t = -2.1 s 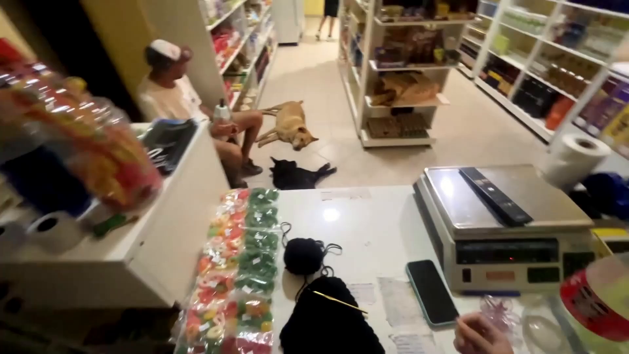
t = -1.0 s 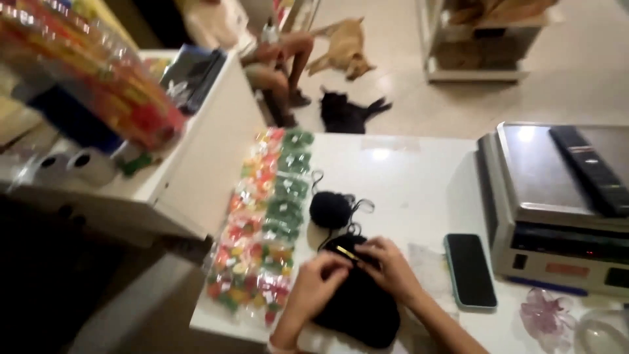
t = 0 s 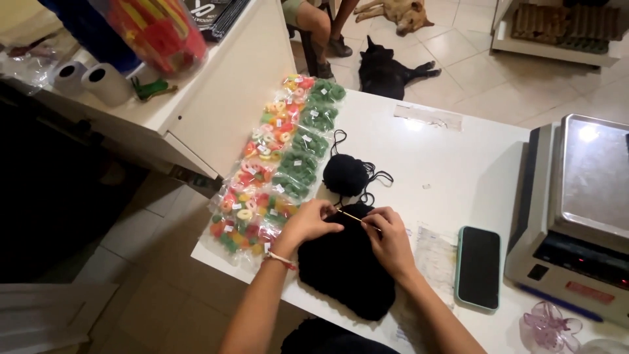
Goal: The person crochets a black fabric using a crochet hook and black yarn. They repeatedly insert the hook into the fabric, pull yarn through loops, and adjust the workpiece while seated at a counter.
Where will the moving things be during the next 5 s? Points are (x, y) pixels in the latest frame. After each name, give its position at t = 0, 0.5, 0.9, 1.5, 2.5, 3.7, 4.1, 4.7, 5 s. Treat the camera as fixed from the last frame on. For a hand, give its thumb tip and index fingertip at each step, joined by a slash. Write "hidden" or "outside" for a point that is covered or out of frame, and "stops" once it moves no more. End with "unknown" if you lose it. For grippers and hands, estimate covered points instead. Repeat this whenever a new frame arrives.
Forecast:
gold crochet hook: (365, 222) (371, 223) (375, 240) (378, 244) (384, 266) (413, 282) (429, 255) (456, 272) (458, 290)
black crocheted fabric: (347, 265) (347, 266) (349, 274) (353, 280) (363, 299) (377, 303) (385, 292) (391, 291) (395, 284)
left hand: (343, 226)/(335, 213) (346, 224)/(341, 215) (353, 243)/(342, 239) (357, 248)/(355, 243) (362, 248)/(373, 251) (364, 253)/(381, 262) (374, 285)/(376, 251) (375, 266)/(379, 259) (379, 269)/(382, 258)
right hand: (363, 223)/(364, 223) (367, 222)/(366, 221) (374, 239)/(382, 249) (373, 250)/(376, 253) (381, 266)/(381, 263) (380, 280)/(377, 256) (403, 252)/(407, 255) (426, 266)/(445, 264) (422, 274)/(449, 287)

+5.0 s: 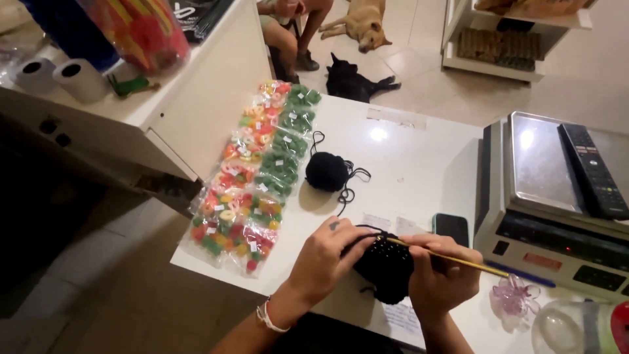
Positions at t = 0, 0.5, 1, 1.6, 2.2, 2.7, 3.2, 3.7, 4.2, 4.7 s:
gold crochet hook: (442, 256) (418, 261) (424, 239) (426, 265) (430, 217) (422, 210) (423, 213) (426, 218) (419, 205) (420, 203)
black crocheted fabric: (383, 264) (383, 272) (391, 281) (380, 271) (392, 282) (394, 275) (378, 250) (374, 250) (377, 262) (381, 258)
left hand: (371, 244)/(372, 234) (380, 253)/(382, 245) (376, 253)/(380, 246) (380, 252)/(389, 245) (371, 265)/(367, 273) (370, 251)/(365, 260) (373, 231)/(370, 231) (378, 228)/(374, 241) (381, 245)/(374, 224) (364, 228)/(364, 226)
right hand: (411, 243)/(435, 252) (391, 256)/(409, 253) (417, 231)/(431, 237) (399, 262)/(426, 264) (427, 218)/(429, 208) (429, 200)/(428, 208) (409, 207)/(419, 219) (389, 242)/(378, 220) (393, 206)/(389, 211) (398, 204)/(411, 203)

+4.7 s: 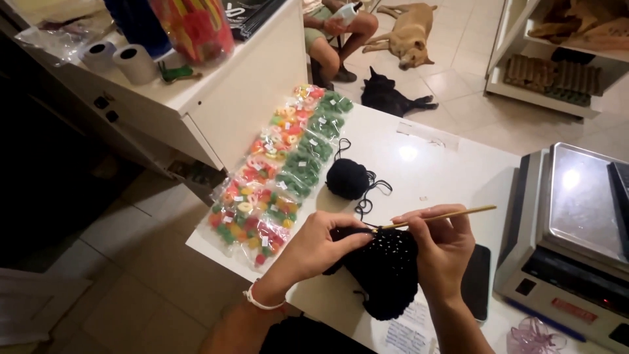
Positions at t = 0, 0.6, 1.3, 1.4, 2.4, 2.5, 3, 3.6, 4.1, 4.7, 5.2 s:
gold crochet hook: (432, 218) (416, 247) (432, 254) (445, 250) (437, 261) (437, 256) (479, 225) (451, 273) (463, 236) (461, 219) (427, 212)
black crocheted fabric: (383, 268) (379, 265) (388, 261) (393, 264) (400, 268) (403, 274) (420, 277) (398, 270) (413, 288) (409, 290) (377, 229)
left hand: (370, 236)/(372, 234) (380, 236)/(377, 224) (391, 232)/(384, 219) (391, 230)/(385, 220) (394, 241)/(388, 232) (399, 245)/(391, 232) (402, 243)/(404, 238) (394, 236)/(390, 228) (399, 255)/(408, 249) (393, 252)/(402, 252) (388, 222)/(381, 217)
right hand: (409, 216)/(423, 217) (387, 237)/(399, 234) (402, 237)/(414, 236) (413, 233)/(424, 231) (404, 246)/(413, 246) (404, 246)/(417, 247) (457, 220)/(487, 212) (415, 256)/(427, 260) (452, 234)/(469, 231) (467, 214)/(462, 218) (423, 204)/(425, 216)

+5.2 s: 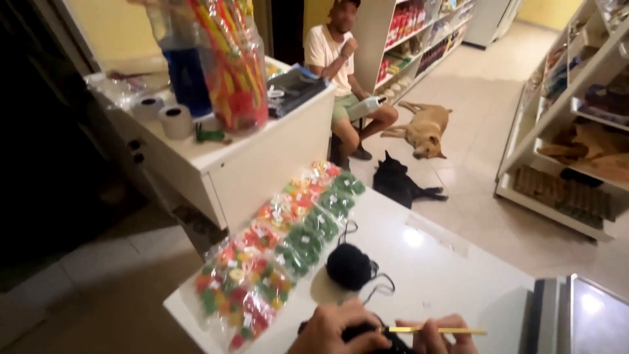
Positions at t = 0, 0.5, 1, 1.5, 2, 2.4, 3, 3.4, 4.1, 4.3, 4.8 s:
gold crochet hook: (432, 330) (430, 321) (422, 289) (447, 348) outside (434, 334) outside outside outside outside outside
black crocheted fabric: (375, 341) (370, 324) outside outside outside outside outside outside outside outside outside
left hand: (389, 341)/(381, 330) (388, 318)/(382, 318) (371, 305)/(377, 307) (385, 346)/outside outside outside/(377, 342) (373, 351)/(375, 342) (376, 350)/(378, 338) outside outside outside/(401, 343)
right hand: (429, 320)/(430, 335) (417, 310)/(423, 325) (405, 332)/(410, 318) outside/(377, 338) outside/(386, 334) (413, 328)/(406, 328) outside outside (454, 350)/outside (441, 352)/outside outside

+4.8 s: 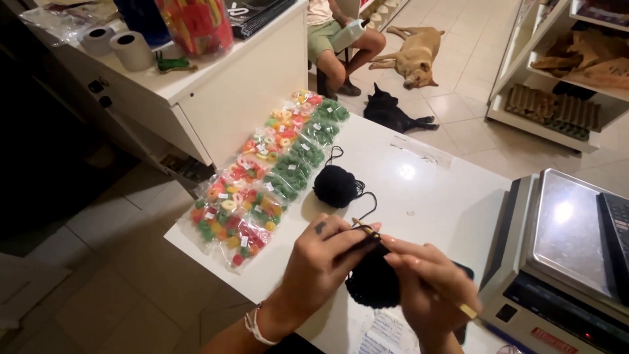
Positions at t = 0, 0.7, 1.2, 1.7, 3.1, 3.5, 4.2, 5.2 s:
gold crochet hook: (414, 267) (439, 239) (401, 237) (405, 236) (428, 242) (414, 237) (426, 248) (391, 238)
black crocheted fabric: (374, 275) (370, 312) (367, 306) (367, 282) (374, 283) (375, 285) (382, 296) (368, 299)
left hand: (370, 244)/(374, 227) (368, 285)/(377, 278) (372, 275)/(372, 275) (361, 280)/(364, 264) (361, 247)/(364, 258) (366, 252)/(368, 240) (373, 261)/(380, 250) (370, 263)/(372, 262)
right hand: (389, 257)/(406, 264) (434, 241)/(439, 233) (400, 233)/(397, 239) (396, 236)/(385, 240) (411, 238)/(436, 238) (408, 232)/(423, 237) (414, 245)/(435, 244) (397, 229)/(390, 240)

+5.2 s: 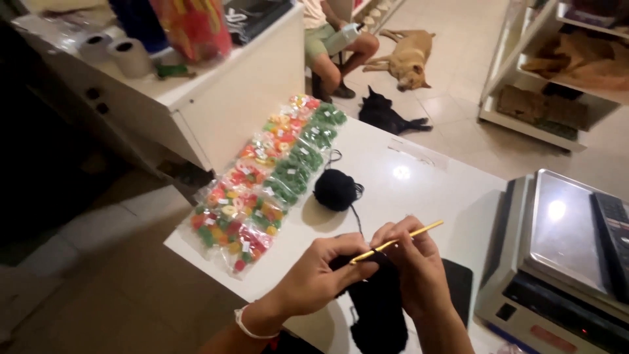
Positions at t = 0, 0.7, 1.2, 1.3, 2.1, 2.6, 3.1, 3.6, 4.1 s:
gold crochet hook: (396, 242) (394, 227) (420, 228) (426, 229) (400, 272) (444, 259) (426, 252) (420, 283) (434, 243)
black crocheted fabric: (375, 303) (368, 287) (380, 283) (383, 286) (366, 288) (383, 294) (387, 299) (377, 289) (391, 300)
left hand: (377, 267)/(378, 266) (342, 251)/(345, 255) (358, 246)/(363, 250) (359, 248)/(364, 250) (364, 254)/(367, 250) (362, 252)/(369, 261) (373, 261)/(369, 256) (373, 250)/(373, 240) (379, 272)/(381, 269)
right hand: (402, 233)/(395, 244) (387, 225)/(393, 228) (415, 223)/(419, 231) (422, 224)/(430, 227) (377, 268)/(394, 269) (427, 251)/(451, 255) (418, 248)/(438, 254) (394, 274)/(411, 273) (433, 242)/(441, 241)

